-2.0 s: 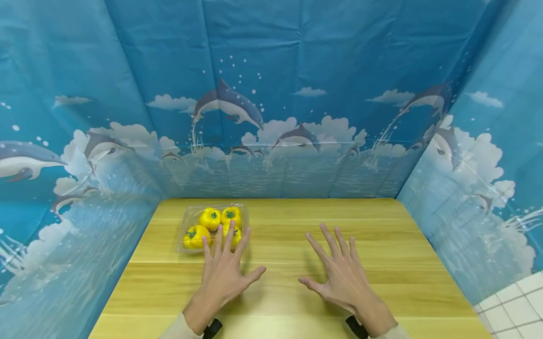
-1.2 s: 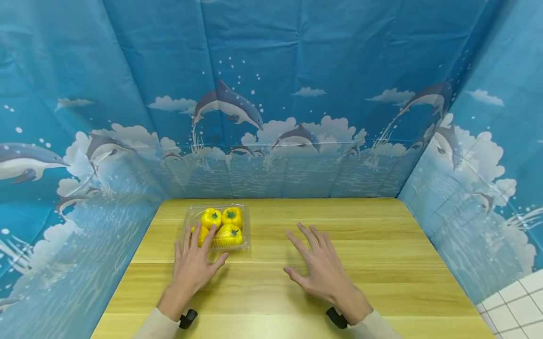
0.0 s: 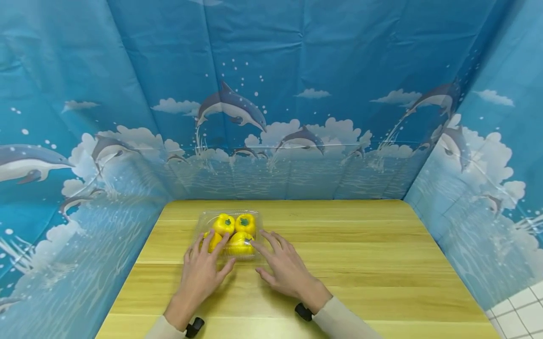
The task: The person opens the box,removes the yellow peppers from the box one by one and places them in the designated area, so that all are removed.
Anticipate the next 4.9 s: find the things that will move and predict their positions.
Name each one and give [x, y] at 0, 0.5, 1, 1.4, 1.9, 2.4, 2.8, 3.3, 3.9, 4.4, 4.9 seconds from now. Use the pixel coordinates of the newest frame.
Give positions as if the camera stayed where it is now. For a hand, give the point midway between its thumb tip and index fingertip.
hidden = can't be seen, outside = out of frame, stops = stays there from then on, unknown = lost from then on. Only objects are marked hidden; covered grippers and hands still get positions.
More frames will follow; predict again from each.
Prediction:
clear plastic clamshell box: [228, 236] [236, 241] [244, 247] [250, 250] [259, 256] [267, 257] [275, 258] [289, 261] [293, 261] stops
yellow bell pepper: [223, 224] [231, 229] [238, 233] [244, 238] [253, 242] [261, 245] [269, 246] [282, 248] stops
large yellow bell pepper: [240, 244] [247, 249] [255, 255] [261, 260] [271, 266] [281, 268] [290, 269] [305, 271] [307, 270] [312, 269] [312, 269]
yellow bell pepper: [245, 224] [252, 228] [261, 233] [267, 237] [276, 243] [285, 244] [294, 245] [306, 247] stops
yellow bell pepper: [211, 243] [219, 247] [226, 252] [232, 257] [242, 263] [248, 268] [256, 267] [271, 270] stops
left hand: [241, 246] [247, 251] [254, 258] [259, 263] [266, 268] [252, 265] [254, 270] [265, 275] stops
right hand: [261, 255] [263, 259] [271, 264] [278, 269] [288, 273] [298, 274] [309, 275] [322, 275] [301, 272] [278, 277] [269, 280]

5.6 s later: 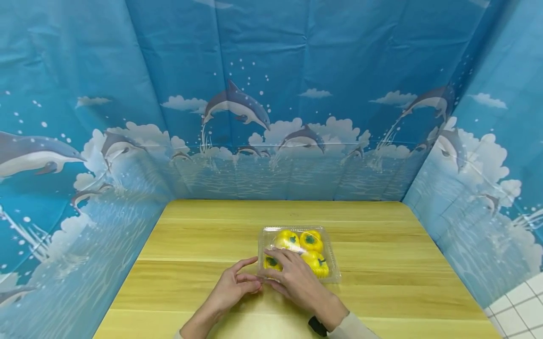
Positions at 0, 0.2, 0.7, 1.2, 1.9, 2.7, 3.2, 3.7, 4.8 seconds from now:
clear plastic clamshell box: [298, 255] [298, 256] [299, 256] [297, 256] [289, 256] stops
large yellow bell pepper: [314, 265] [314, 265] [315, 265] [312, 264] [306, 265] [300, 267] [299, 266] [300, 266] [303, 269]
right hand: [271, 280] [272, 282] [273, 280] [274, 272] [281, 277] [299, 272] [314, 269] [322, 266] [336, 220]

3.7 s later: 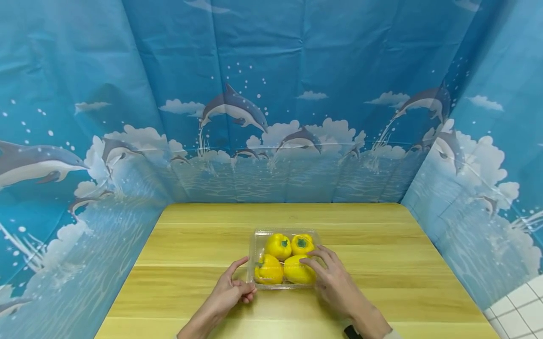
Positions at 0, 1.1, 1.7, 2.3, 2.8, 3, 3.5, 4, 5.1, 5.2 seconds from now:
left hand: [259, 272] [265, 270] [269, 266] [270, 267] [270, 267] [269, 267] [269, 267] [270, 267] [273, 265] [273, 264]
right hand: [321, 269] [335, 222] [330, 218] [322, 220] [320, 226] [321, 228] [321, 227] [320, 227] [291, 242] [289, 244]

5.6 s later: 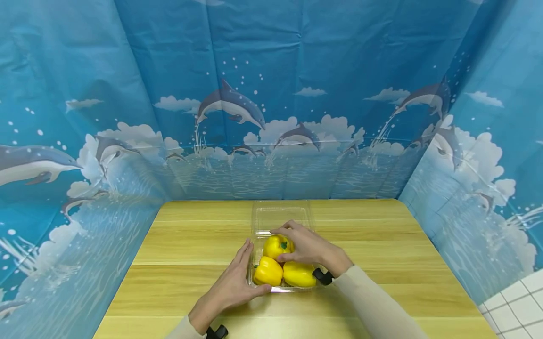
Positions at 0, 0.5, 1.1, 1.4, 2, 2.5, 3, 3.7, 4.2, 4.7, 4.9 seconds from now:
yellow bell pepper: [277, 248] [276, 247] [276, 246] [278, 245] [282, 241] [288, 238] [295, 234] [305, 228] [313, 226] [321, 225] [324, 225]
right hand: [281, 245] [281, 248] [280, 245] [282, 242] [288, 239] [294, 237] [301, 232] [312, 225] [318, 223] [325, 221] [329, 220]

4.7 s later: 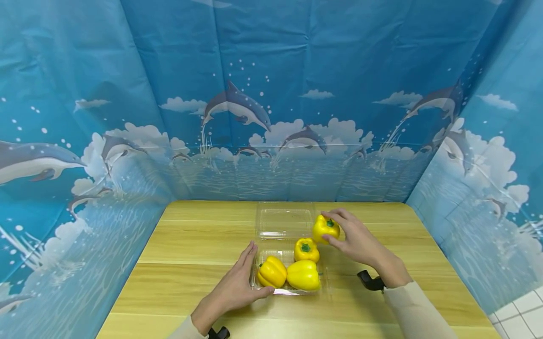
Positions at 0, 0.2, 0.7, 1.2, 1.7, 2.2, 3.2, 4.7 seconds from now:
yellow bell pepper: [326, 229] [330, 228] [338, 230] [340, 238] [341, 244] stops
right hand: [330, 225] [334, 224] [342, 225] [343, 232] [343, 239] [343, 241] [342, 239] [321, 263]

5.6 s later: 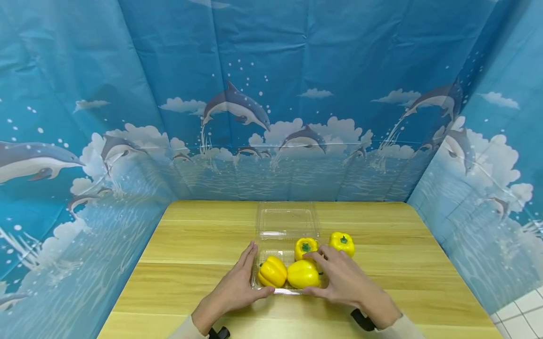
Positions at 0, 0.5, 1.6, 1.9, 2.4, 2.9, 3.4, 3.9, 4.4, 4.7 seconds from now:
large yellow bell pepper: [304, 274] [304, 274] [305, 269] [305, 267] [307, 262] [312, 257] [320, 252] [331, 244] [345, 234] [352, 230]
right hand: [311, 274] [311, 273] [314, 268] [314, 265] [316, 261] [321, 255] [328, 249] [338, 241] [350, 232] [358, 226]

